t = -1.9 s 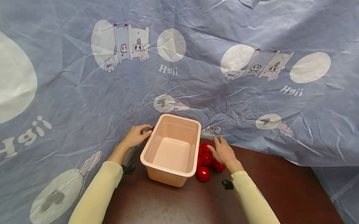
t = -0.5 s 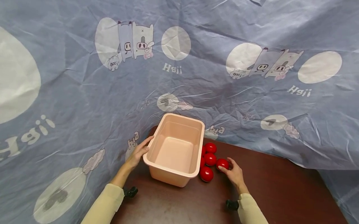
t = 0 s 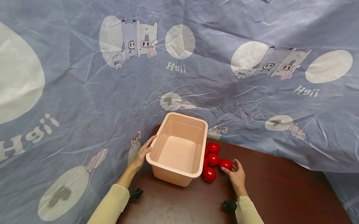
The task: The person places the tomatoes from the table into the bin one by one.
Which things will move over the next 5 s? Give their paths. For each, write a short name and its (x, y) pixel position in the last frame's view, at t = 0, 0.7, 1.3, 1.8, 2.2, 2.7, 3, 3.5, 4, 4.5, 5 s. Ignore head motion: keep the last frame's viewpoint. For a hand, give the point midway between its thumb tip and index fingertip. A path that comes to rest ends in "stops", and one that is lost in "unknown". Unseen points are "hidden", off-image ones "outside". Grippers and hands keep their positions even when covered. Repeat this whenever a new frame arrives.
red tomato: (225, 165) (226, 165) (228, 160) (224, 153) (222, 146) (217, 140) (210, 140) (200, 142) (181, 150) stops
right hand: (233, 163) (232, 163) (233, 158) (229, 151) (227, 145) (223, 139) (217, 140) (207, 140) (208, 141) (214, 148) (216, 161)

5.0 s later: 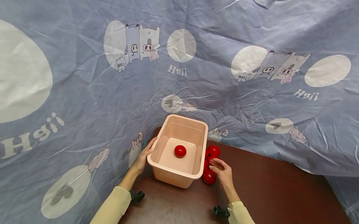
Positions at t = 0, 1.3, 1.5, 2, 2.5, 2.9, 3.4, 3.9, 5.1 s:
red tomato: (209, 177) (210, 176) (210, 176) (212, 172) (216, 162) (217, 155) (214, 150) (207, 147) (193, 151)
right hand: (216, 163) (214, 176) (215, 176) (218, 172) (223, 162) (224, 155) (220, 150) (214, 147) (202, 147)

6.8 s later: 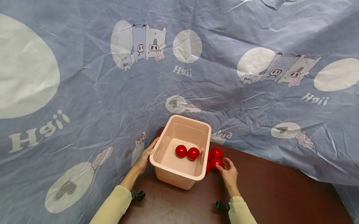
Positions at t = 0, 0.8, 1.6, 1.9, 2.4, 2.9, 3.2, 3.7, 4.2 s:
red tomato: (217, 164) (217, 164) (218, 157) (219, 154) (217, 147) (212, 144) (207, 143) (188, 169) (188, 169)
right hand: (225, 161) (223, 163) (225, 156) (226, 152) (225, 147) (220, 143) (215, 142) (211, 143) (217, 146)

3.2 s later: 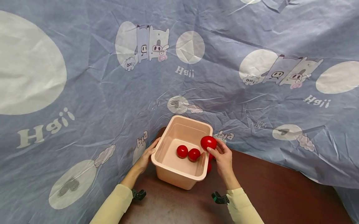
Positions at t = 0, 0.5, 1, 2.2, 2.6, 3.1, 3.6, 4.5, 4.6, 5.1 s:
red tomato: (209, 143) (188, 169) stops
red tomato: (209, 167) (209, 167) (209, 167) (209, 167) (209, 166) (209, 167) (209, 166) (213, 158) (213, 156) (217, 151)
right hand: (216, 143) (212, 143) (219, 146) (214, 164) (213, 166) (212, 166) (211, 166) (218, 157) (219, 156) (223, 150)

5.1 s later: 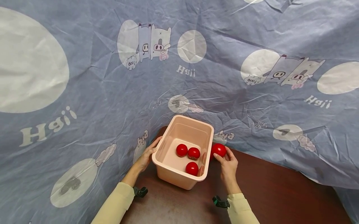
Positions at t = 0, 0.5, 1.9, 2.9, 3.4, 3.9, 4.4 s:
red tomato: (219, 151) (218, 147) (187, 162) stops
right hand: (224, 150) (224, 146) (213, 146) (224, 148) (229, 151) (225, 154) (225, 155)

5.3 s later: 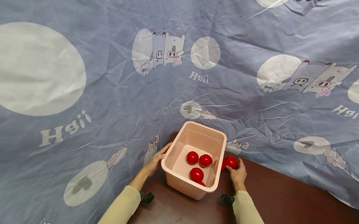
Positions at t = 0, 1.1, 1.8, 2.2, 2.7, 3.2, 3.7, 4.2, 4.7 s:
red tomato: (231, 164) (233, 157) (234, 147) (230, 142) (217, 142) (209, 143) (216, 149) (226, 174) (226, 174)
right hand: (238, 163) (240, 156) (241, 146) (237, 142) (223, 142) (214, 143) (209, 146) (208, 149) (237, 146)

